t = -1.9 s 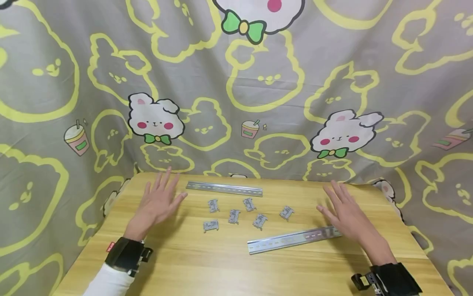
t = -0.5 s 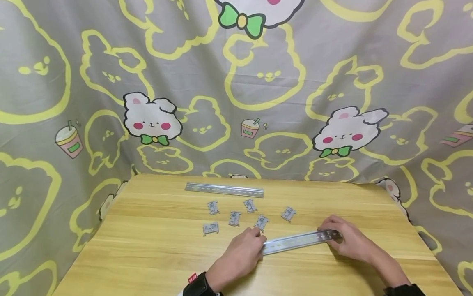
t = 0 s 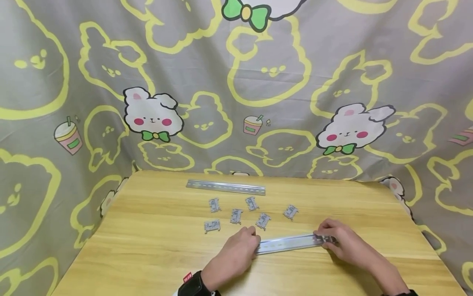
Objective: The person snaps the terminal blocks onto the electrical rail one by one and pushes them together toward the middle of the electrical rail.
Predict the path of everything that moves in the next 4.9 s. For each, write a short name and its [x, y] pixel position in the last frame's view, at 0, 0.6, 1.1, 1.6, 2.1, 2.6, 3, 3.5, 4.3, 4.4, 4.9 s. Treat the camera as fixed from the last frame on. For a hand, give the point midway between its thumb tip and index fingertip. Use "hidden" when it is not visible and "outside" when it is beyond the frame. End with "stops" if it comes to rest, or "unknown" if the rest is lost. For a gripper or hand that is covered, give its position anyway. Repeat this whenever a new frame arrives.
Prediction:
silver slotted metal rail: [290, 243] [269, 249] [252, 247] [248, 244] [253, 245] stops
gray terminal block: [263, 220] [263, 220] [263, 220] [263, 220] [263, 220] [262, 221] [267, 217] [289, 222] [304, 241] stops
left hand: [256, 252] [229, 251] [216, 251] [212, 247] stops
right hand: [320, 242] [300, 252] [285, 252] [279, 250] [268, 222] [258, 223] [264, 219] [288, 226] [303, 242] [303, 242] [306, 247]

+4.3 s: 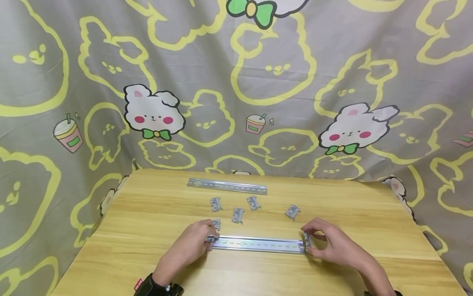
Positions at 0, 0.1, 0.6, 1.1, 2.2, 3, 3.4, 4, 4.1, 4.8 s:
gray terminal block: [307, 241] [307, 241] [307, 243] [307, 244] [297, 245] [283, 243] [275, 243] [261, 241] [259, 241] [253, 241]
right hand: [305, 242] [306, 242] [308, 247] [308, 247] [298, 247] [283, 245] [275, 246] [260, 245] [259, 245] [252, 244]

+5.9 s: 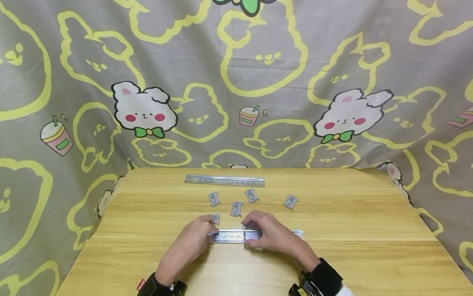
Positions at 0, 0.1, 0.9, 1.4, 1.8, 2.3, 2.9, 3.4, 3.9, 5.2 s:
gray terminal block: [236, 209] [236, 209] [236, 209] [236, 209] [234, 209] [234, 209] [246, 209] [264, 220] [290, 228] [305, 235]
right hand: [244, 237] [244, 236] [242, 226] [235, 210] [232, 215] [232, 214] [242, 211] [263, 222] [290, 229] [306, 238]

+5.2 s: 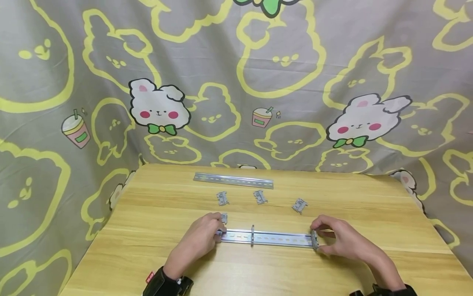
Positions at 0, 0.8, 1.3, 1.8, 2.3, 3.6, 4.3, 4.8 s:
gray terminal block: [314, 239] [309, 239] [299, 238] [287, 237] [277, 237] [258, 236] stops
right hand: [315, 242] [310, 242] [299, 242] [288, 241] [278, 241] [258, 238] [259, 234] [262, 210]

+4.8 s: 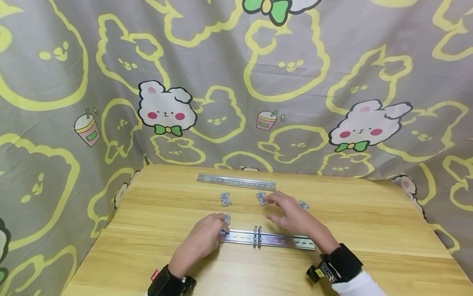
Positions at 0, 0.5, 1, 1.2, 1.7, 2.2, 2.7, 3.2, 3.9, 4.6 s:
gray terminal block: [262, 199] [262, 200] [262, 200] [263, 201] [275, 211] [293, 226] [309, 233] [316, 239] [316, 240] [308, 239]
right hand: [266, 211] [262, 203] [262, 203] [263, 204] [274, 212] [293, 227] [309, 231] [318, 240] [319, 244] [309, 243]

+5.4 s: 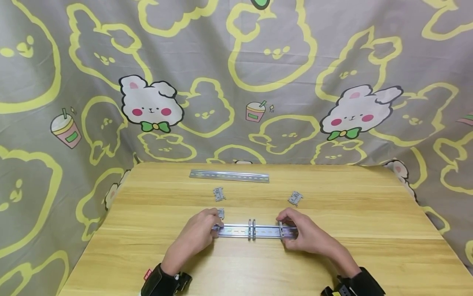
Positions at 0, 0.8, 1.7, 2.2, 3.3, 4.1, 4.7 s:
silver slotted metal rail: [259, 232] [259, 232] [259, 232] [259, 232] [260, 232] [255, 231] [252, 221]
gray terminal block: [250, 229] [250, 229] [250, 229] [249, 230] [248, 229] [249, 228] [248, 219]
gray terminal block: [254, 229] [254, 229] [254, 229] [251, 230] [251, 229] [251, 228] [250, 219]
gray terminal block: [281, 230] [267, 229] [257, 229] [254, 229] [252, 229] [252, 228] [252, 220]
right hand: [281, 234] [268, 233] [257, 232] [254, 232] [253, 230] [282, 233] [282, 225]

